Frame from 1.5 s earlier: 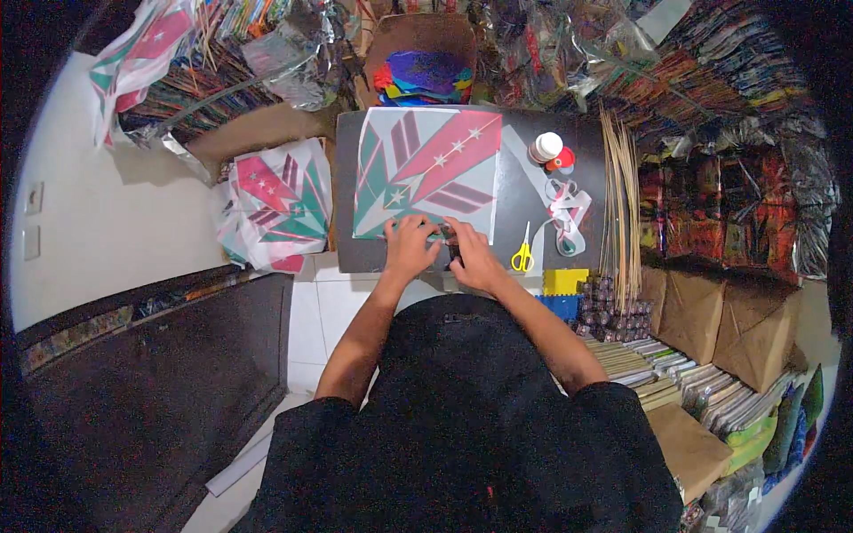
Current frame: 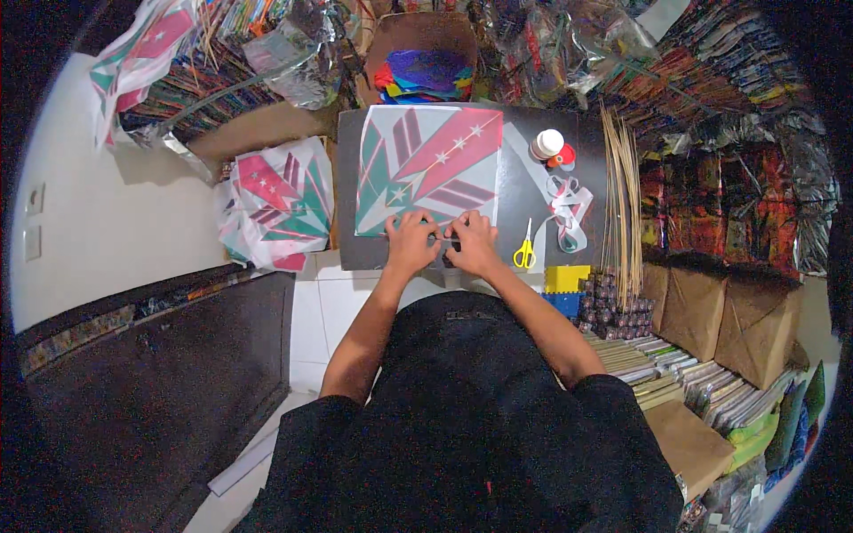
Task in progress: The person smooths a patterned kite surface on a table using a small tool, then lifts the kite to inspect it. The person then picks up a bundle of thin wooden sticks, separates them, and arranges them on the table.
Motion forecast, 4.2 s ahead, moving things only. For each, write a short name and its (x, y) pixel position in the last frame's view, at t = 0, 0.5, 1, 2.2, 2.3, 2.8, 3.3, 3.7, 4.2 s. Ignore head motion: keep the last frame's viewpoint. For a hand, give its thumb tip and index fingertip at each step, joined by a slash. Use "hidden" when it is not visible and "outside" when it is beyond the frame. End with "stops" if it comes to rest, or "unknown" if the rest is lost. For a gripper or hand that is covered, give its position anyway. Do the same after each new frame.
right hand: (450, 253)/(451, 235) (455, 253)/(456, 237) (456, 251)/(458, 231) (448, 247)/(443, 216) (447, 247)/(441, 216) (452, 247)/(445, 218) stops

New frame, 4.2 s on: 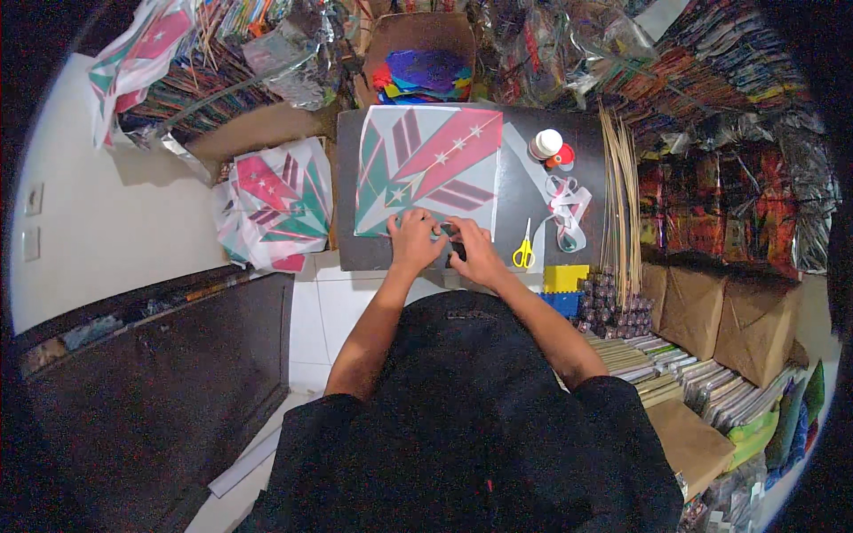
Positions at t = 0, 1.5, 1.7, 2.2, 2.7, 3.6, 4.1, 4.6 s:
left hand: (441, 238)/(434, 234) (386, 263)/(378, 249) (391, 265)/(382, 255) (394, 261)/(390, 254) (394, 258)/(392, 255) (388, 255)/(382, 248) (387, 252)/(375, 246) (384, 253)/(371, 248)
right hand: (455, 255)/(450, 219) (468, 242)/(463, 215) (446, 248)/(438, 223) (416, 262)/(403, 243) (413, 260)/(400, 241) (402, 256)/(392, 240) (398, 256)/(388, 241) (395, 257)/(385, 244)

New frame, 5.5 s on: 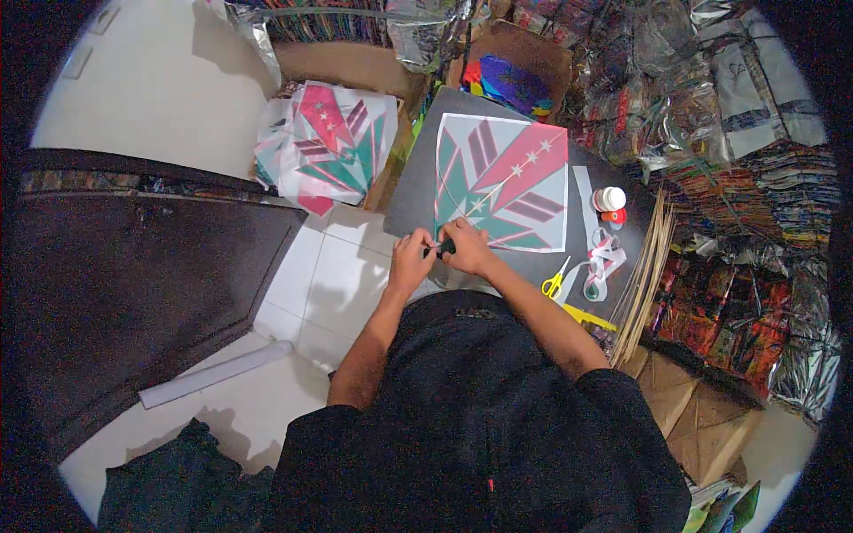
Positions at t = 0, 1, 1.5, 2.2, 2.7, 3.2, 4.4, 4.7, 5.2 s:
right hand: (443, 258)/(441, 242) (446, 259)/(444, 244) (457, 258)/(453, 243) (445, 258)/(437, 228) (457, 255)/(442, 230) (474, 248)/(470, 216) (483, 252)/(482, 219) (482, 254)/(481, 220) (478, 247)/(480, 218)

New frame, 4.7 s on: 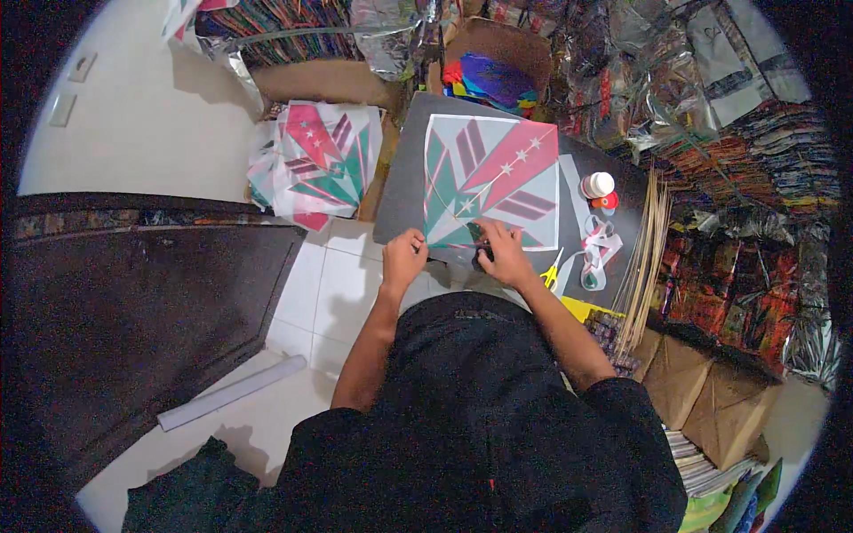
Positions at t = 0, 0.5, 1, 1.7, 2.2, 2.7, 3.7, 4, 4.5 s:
left hand: (424, 245)/(420, 238) (421, 245)/(423, 242) (419, 246)/(424, 245) (419, 246)/(419, 243) (422, 243)/(415, 241) (416, 245)/(415, 238) (425, 263)/(431, 243) (425, 266)/(435, 244) (430, 274)/(446, 247)

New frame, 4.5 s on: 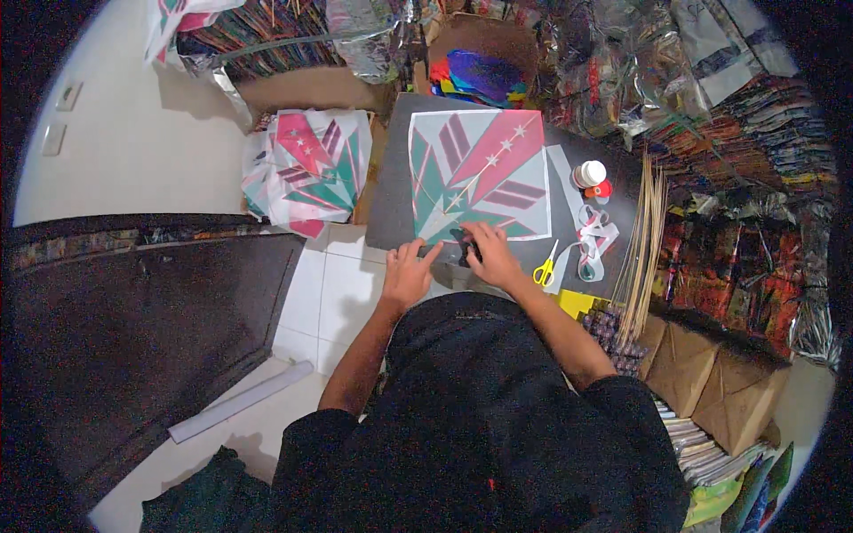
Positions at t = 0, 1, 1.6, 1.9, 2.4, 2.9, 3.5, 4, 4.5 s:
left hand: (427, 271)/(441, 243) (433, 268)/(440, 243) (436, 268)/(447, 242) (417, 269)/(425, 243) (403, 268)/(410, 244) (409, 257)/(407, 236) (427, 254)/(432, 236) stops
right hand: (470, 254)/(463, 225) (486, 265)/(482, 234) (488, 266)/(485, 234) (487, 265)/(484, 234) (488, 265)/(484, 235) (507, 250)/(508, 229) (582, 187)/(600, 177) (576, 182)/(596, 175) (570, 197)/(573, 180)

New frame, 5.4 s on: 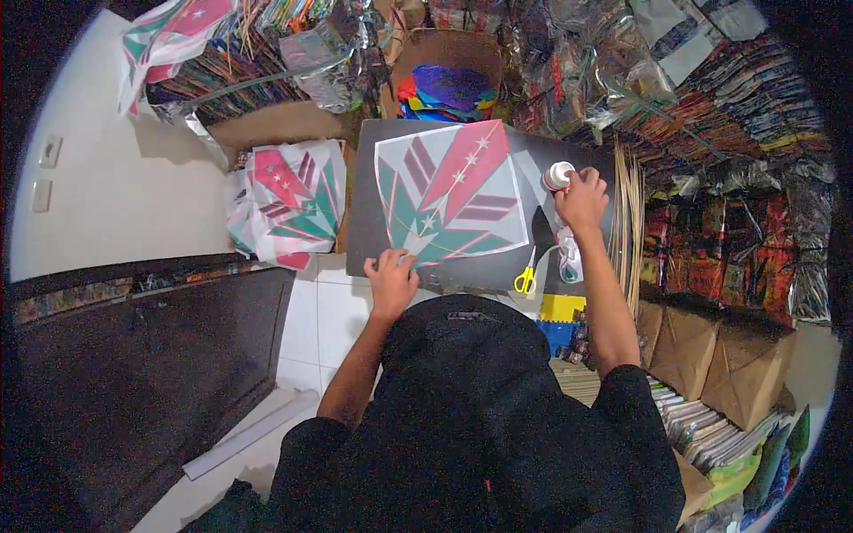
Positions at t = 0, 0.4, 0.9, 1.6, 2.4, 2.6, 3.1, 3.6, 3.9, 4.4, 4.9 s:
right hand: (561, 194)/(570, 176) (562, 189)/(570, 172) (486, 232)/(482, 216) (447, 273)/(435, 247) (434, 272)/(427, 256) (431, 271)/(423, 256) (427, 273)/(422, 260) (427, 275)/(423, 261) (430, 276)/(426, 261) (451, 270)/(447, 257) (452, 264)/(441, 238)

